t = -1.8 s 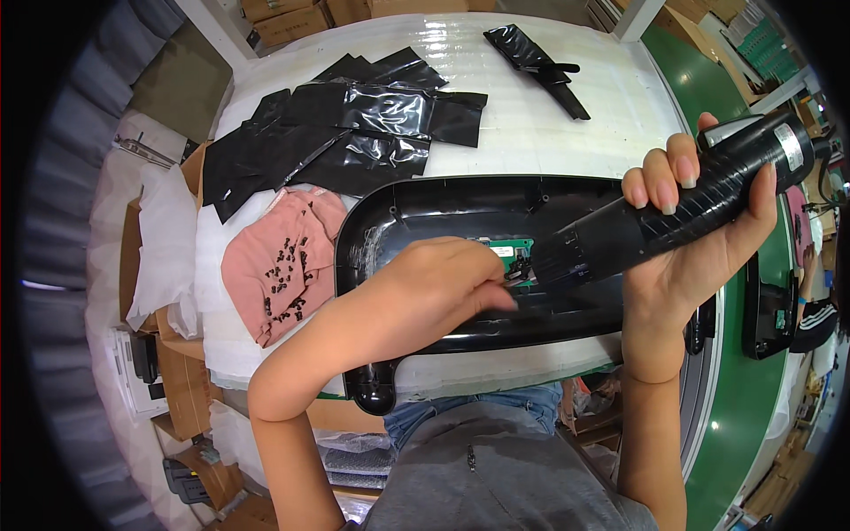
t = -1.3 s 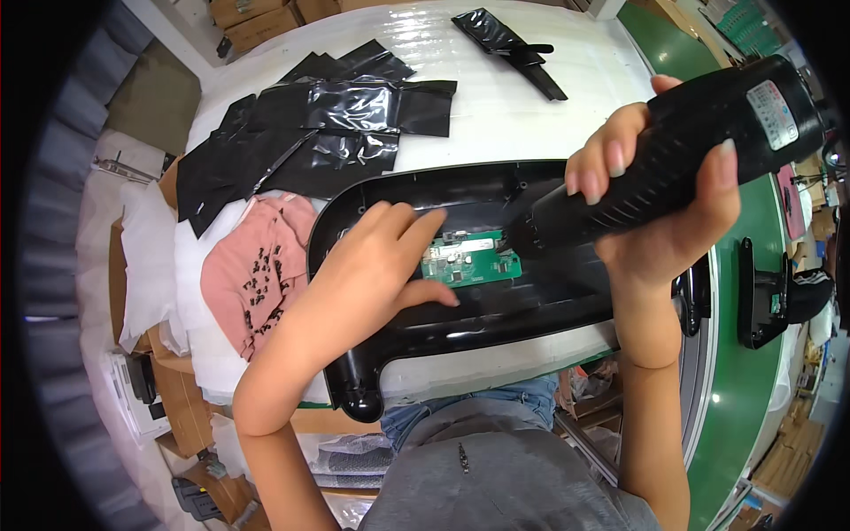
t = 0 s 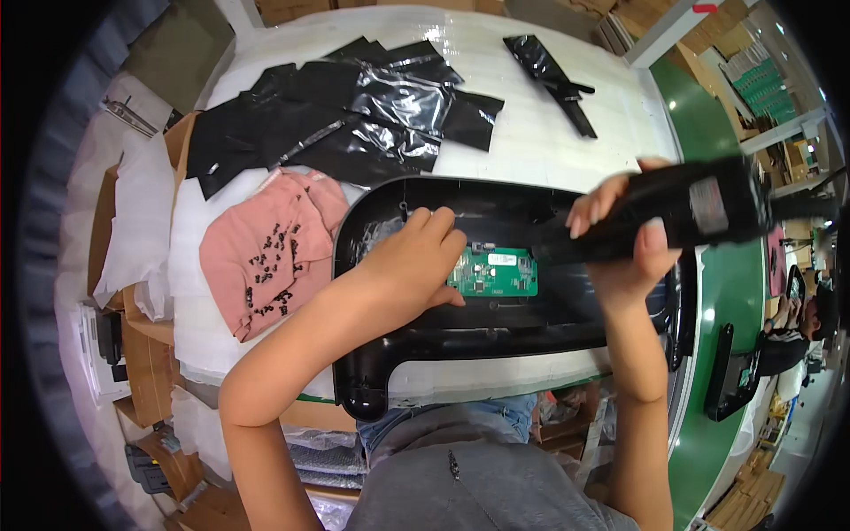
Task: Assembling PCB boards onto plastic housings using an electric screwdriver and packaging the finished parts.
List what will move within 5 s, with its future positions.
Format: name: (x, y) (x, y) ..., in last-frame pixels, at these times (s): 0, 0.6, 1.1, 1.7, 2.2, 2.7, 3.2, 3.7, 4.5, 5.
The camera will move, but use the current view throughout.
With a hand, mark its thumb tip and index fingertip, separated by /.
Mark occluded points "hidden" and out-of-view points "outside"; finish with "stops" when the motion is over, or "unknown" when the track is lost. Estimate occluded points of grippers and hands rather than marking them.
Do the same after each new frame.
black electric screwdriver: (657, 212) (693, 306) (681, 300) (679, 277) (670, 268) (654, 212) (588, 188) (572, 182) (626, 245) (644, 237)
left hand: (454, 293)/(461, 246) (506, 343)/(513, 309) (490, 331)/(492, 314) (470, 310)/(464, 299) (473, 315)/(463, 306) (452, 278)/(461, 255) (418, 291)/(451, 258) (415, 289)/(456, 260) (471, 289)/(474, 262) (486, 309)/(487, 293)
right hand: (648, 229)/(639, 158) (778, 329)/(744, 220) (757, 327)/(712, 218) (773, 294)/(730, 190) (768, 272)/(725, 181) (756, 192)/(688, 117) (557, 194)/(565, 118) (520, 201)/(534, 127) (681, 256)/(625, 149) (746, 226)/(680, 146)

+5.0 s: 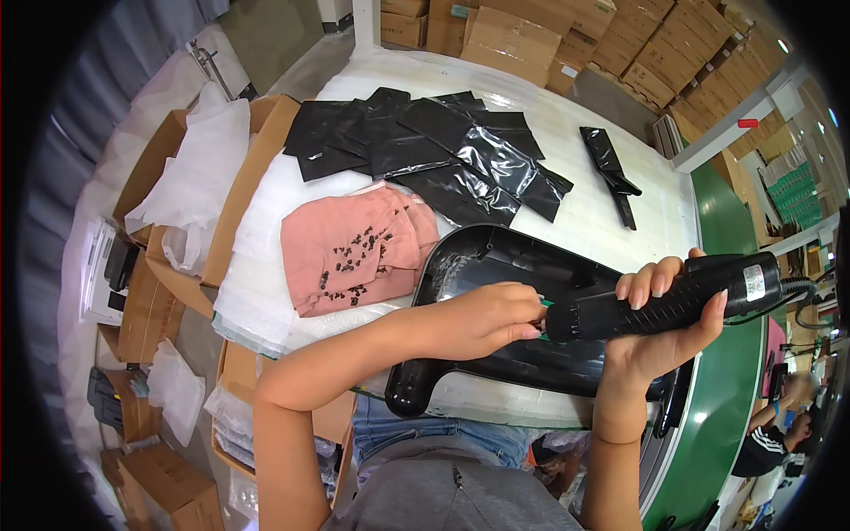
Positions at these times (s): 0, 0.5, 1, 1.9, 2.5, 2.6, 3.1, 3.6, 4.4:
black electric screwdriver: (660, 297) (654, 308) (655, 299) (665, 300) (646, 311) (631, 306) (603, 322) (586, 324) (683, 488)
black plastic housing: (555, 312) (555, 312) (555, 312) (555, 312) (555, 312) (555, 312) (555, 312) (551, 310) (567, 337)
green circuit board: (545, 316) (545, 316) (545, 316) (545, 316) (545, 316) (545, 316) (545, 316) (516, 310) (561, 352)
left hand: (537, 336)/(538, 326) (536, 352)/(526, 356) (527, 311)/(521, 309) (533, 309)/(522, 312) (471, 231)/(468, 230) (441, 209)/(438, 213) (434, 219)/(418, 232) (440, 275)/(432, 259) (438, 325)/(456, 264)
right hand: (728, 295)/(693, 241) (735, 293)/(698, 239) (734, 284)/(695, 235) (744, 295)/(713, 248) (684, 315)/(659, 254) (651, 315)/(636, 254) (586, 335)/(602, 264) (570, 329)/(587, 266) (702, 509)/(718, 463)

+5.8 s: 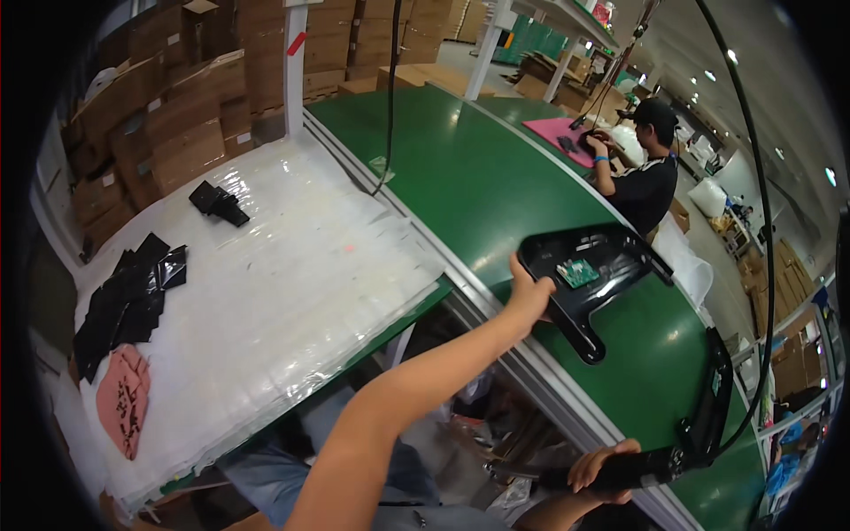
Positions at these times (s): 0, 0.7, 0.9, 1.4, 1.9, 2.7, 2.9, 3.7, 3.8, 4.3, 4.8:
black electric screwdriver: (618, 471) hidden hidden hidden hidden (238, 481) (283, 437) (552, 327) (522, 293) (388, 168) (365, 157)
black plastic housing: (594, 269) hidden hidden hidden hidden hidden hidden (663, 361) stops
green circuit board: (578, 272) hidden hidden hidden hidden hidden hidden (651, 383) stops
black plastic housing: hidden hidden hidden outside outside outside hidden (259, 313) (263, 322) stops
left hand: (547, 285)/(514, 254) (296, 503)/(290, 499) outside outside outside outside outside (305, 310)/(300, 307) (325, 322)/(326, 322) (188, 242)/(188, 231) (217, 202)/(212, 189)
right hand: (624, 489)/(621, 445) (484, 307)/(458, 305) (248, 350)/(249, 394) (111, 471)/(126, 468) unknown

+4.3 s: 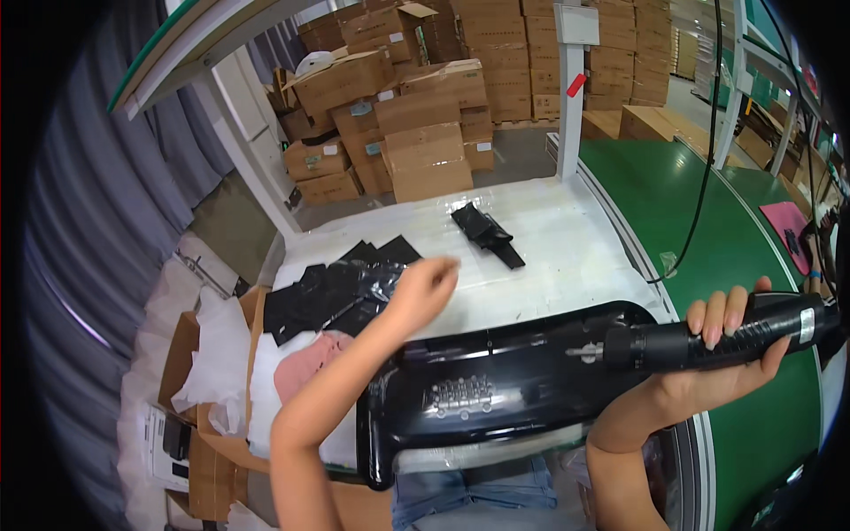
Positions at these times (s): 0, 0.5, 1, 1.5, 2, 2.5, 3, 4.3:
black electric screwdriver: (717, 336) (699, 310) (697, 311) (694, 309) (700, 308) (695, 305) (697, 309) (690, 312)
green circuit board: hidden hidden hidden hidden hidden (482, 245) (494, 240) (474, 365)
black plastic bag: (481, 228) (490, 234) (471, 237) (435, 299) (445, 229) (430, 176) (366, 277) (373, 274)
left hand: (457, 282)/(457, 268) (474, 228)/(469, 211) (423, 199)/(423, 175) (409, 247)/(408, 244) (393, 180)/(383, 185) (388, 108)/(375, 115) (327, 248)/(323, 236) (471, 394)/(475, 357)
right hand: (785, 340)/(766, 265) (766, 312)/(740, 244) (768, 306)/(740, 238) (765, 301)/(734, 233) (765, 309)/(733, 238) (763, 300)/(728, 229) (769, 300)/(735, 230) (782, 271)/(735, 212)

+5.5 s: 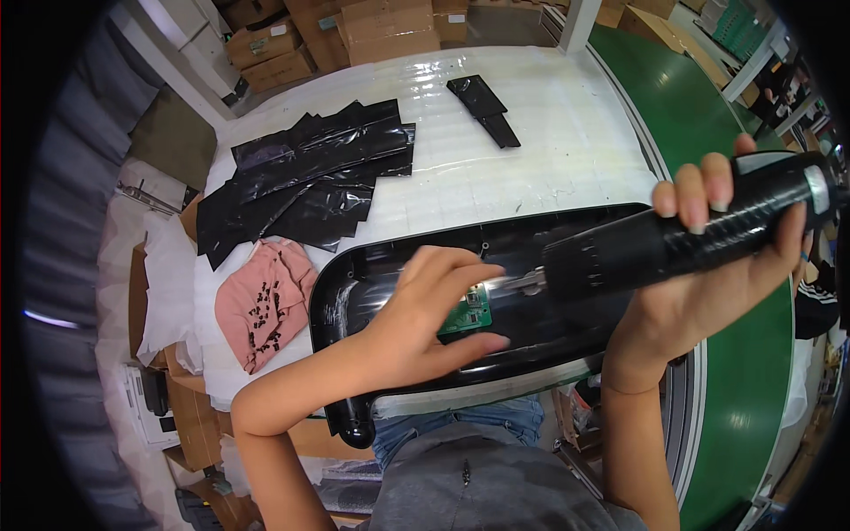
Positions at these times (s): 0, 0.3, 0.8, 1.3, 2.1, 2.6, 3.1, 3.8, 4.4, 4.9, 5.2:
black electric screwdriver: (677, 243) (643, 233) (631, 229) (652, 204) (673, 203) (654, 222) (750, 290) (754, 437) (732, 445) (725, 463) (717, 471)
black plastic bag: (483, 109) (483, 109) (483, 109) (483, 109) (483, 109) (483, 109) (483, 109) (464, 96) (588, 133) (765, 262) (773, 291)
left hand: (491, 334)/(493, 272) (485, 303)/(500, 321) (460, 299)/(457, 314) (437, 325)/(423, 343) (457, 322)/(450, 326) (469, 333)/(479, 330) (286, 366)/(298, 348) (477, 93)/(452, 91) (593, 112)/(590, 130) (761, 258)/(754, 260) (772, 277)/(769, 277)

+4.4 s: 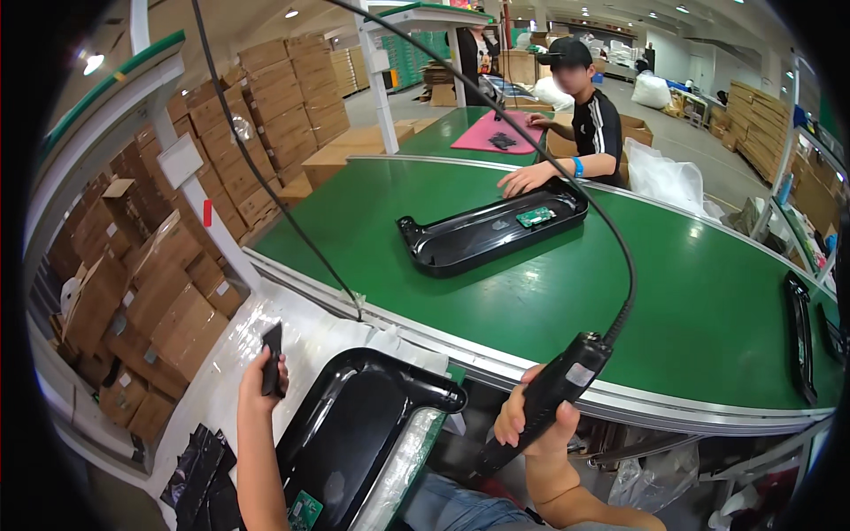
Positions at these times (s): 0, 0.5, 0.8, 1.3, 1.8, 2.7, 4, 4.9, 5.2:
black electric screwdriver: (547, 402) (591, 398) (613, 394) (616, 381) (382, 416) (255, 463) (259, 479) (248, 479) (241, 471)
green circuit board: (304, 512) (304, 512) (303, 512) (301, 511) (299, 510) (315, 502) (316, 499) hidden hidden
black plastic bag: (272, 360) (460, 249) (519, 229) (524, 184) hidden hidden hidden hidden hidden
left hand: (266, 344)/(277, 352) (460, 248)/(461, 256) (510, 222)/(510, 226) (495, 233)/(496, 243) (300, 506)/(282, 486) (324, 519)/(301, 500) (326, 514)/(305, 500) (292, 518)/(281, 509) (274, 530)/(266, 525)
right hand: (571, 406)/(526, 374) (601, 415)/(569, 380) (613, 414)/(588, 378) (624, 395)/(598, 362) (417, 391)/(358, 350) (246, 463)/(237, 434) (253, 484)/(234, 449) (211, 466)/(200, 442) (202, 448)/(196, 440)

